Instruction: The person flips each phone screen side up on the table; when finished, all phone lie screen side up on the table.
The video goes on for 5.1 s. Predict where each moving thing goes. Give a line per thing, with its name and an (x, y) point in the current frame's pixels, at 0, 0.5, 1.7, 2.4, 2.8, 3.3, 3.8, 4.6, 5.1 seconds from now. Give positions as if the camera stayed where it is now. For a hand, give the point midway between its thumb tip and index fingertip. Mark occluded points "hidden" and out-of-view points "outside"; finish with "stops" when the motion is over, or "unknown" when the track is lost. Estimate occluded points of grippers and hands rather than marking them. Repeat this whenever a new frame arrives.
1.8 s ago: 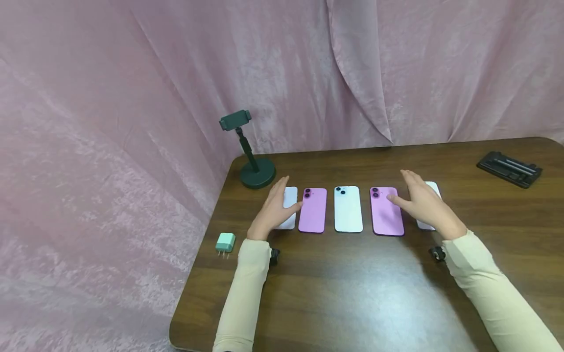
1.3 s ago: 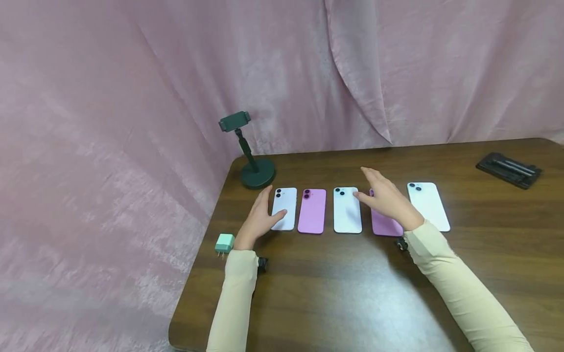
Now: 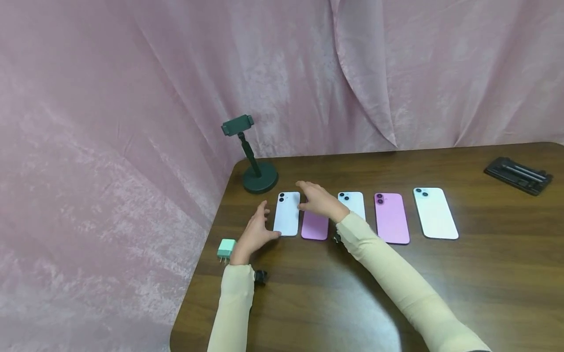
left hand: (271, 216) (276, 220) (277, 223) (284, 220) (291, 218) (294, 214) (291, 214) (280, 212) (277, 217)
right hand: (295, 195) (287, 197) (291, 191) (294, 192) (297, 190) (296, 185) (294, 184) (283, 187) (278, 189)

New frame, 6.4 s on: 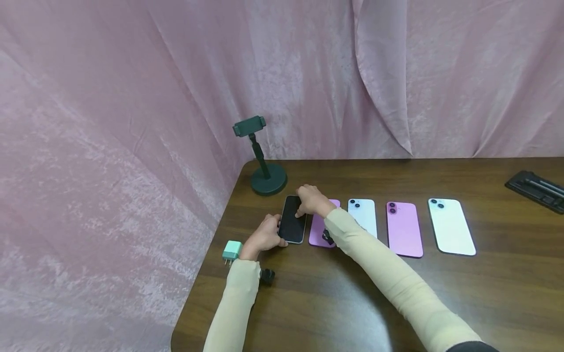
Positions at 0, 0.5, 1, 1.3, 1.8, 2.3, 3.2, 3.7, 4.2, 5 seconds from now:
small pink phone: (321, 226) (321, 226) (321, 226) (321, 226) (321, 226) (321, 226) (326, 224) (327, 224) (327, 223) (334, 221)
left hand: (285, 233) (284, 233) (285, 231) (287, 221) (298, 212) (312, 217) (319, 231) (319, 231) (321, 231) (332, 227)
right hand: (294, 206) (295, 206) (294, 203) (294, 195) (302, 189) (317, 192) (325, 200) (327, 200) (331, 198) (339, 196)

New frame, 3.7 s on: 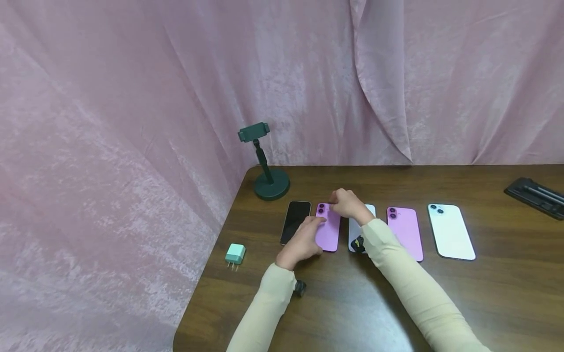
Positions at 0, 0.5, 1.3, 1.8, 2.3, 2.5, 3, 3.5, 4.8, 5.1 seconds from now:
small pink phone: (328, 227) (328, 226) (335, 224) (338, 222) (336, 219) (333, 218) (326, 220) stops
left hand: (320, 234) (323, 234) (333, 230) (336, 225) (332, 222) (330, 222) (325, 226) (323, 226) (317, 231) (318, 233)
right hand: (328, 204) (332, 202) (340, 200) (340, 199) (334, 197) (329, 197) (324, 197) (323, 198) (323, 207) (325, 209)

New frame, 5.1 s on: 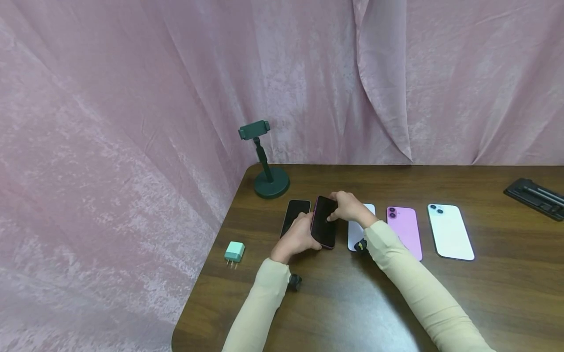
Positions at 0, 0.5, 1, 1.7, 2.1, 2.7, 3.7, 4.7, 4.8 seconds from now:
left hand: (318, 232) (320, 233) (318, 225) (318, 228) (321, 223) (336, 221) (357, 236) stops
right hand: (325, 208) (327, 208) (328, 208) (328, 210) (328, 201) (343, 196) (359, 201) stops

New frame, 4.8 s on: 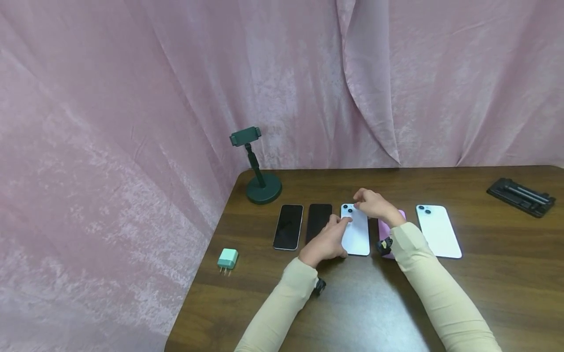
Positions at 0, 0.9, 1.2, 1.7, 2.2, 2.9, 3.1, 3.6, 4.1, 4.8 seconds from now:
left hand: (347, 237) (354, 235) (360, 229) (355, 228) (351, 225) (352, 224) (352, 223) (351, 225) (345, 229) (339, 222)
right hand: (352, 202) (356, 197) (358, 196) (353, 195) (351, 196) (351, 199) (351, 200) (351, 203) (355, 213) (354, 215)

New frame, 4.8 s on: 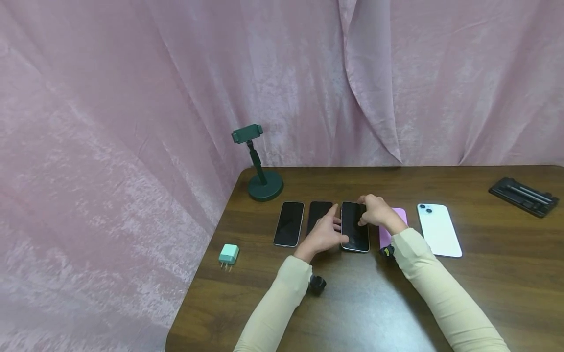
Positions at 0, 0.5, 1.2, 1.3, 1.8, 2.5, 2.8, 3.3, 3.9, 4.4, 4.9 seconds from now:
left hand: (339, 220) (342, 219) (343, 221) (342, 220) (346, 214) (369, 221) (379, 228) (389, 237) (388, 241) stops
right hand: (355, 213) (355, 214) (355, 214) (354, 214) (356, 199) (380, 200) (387, 202) (390, 204) (390, 206) stops

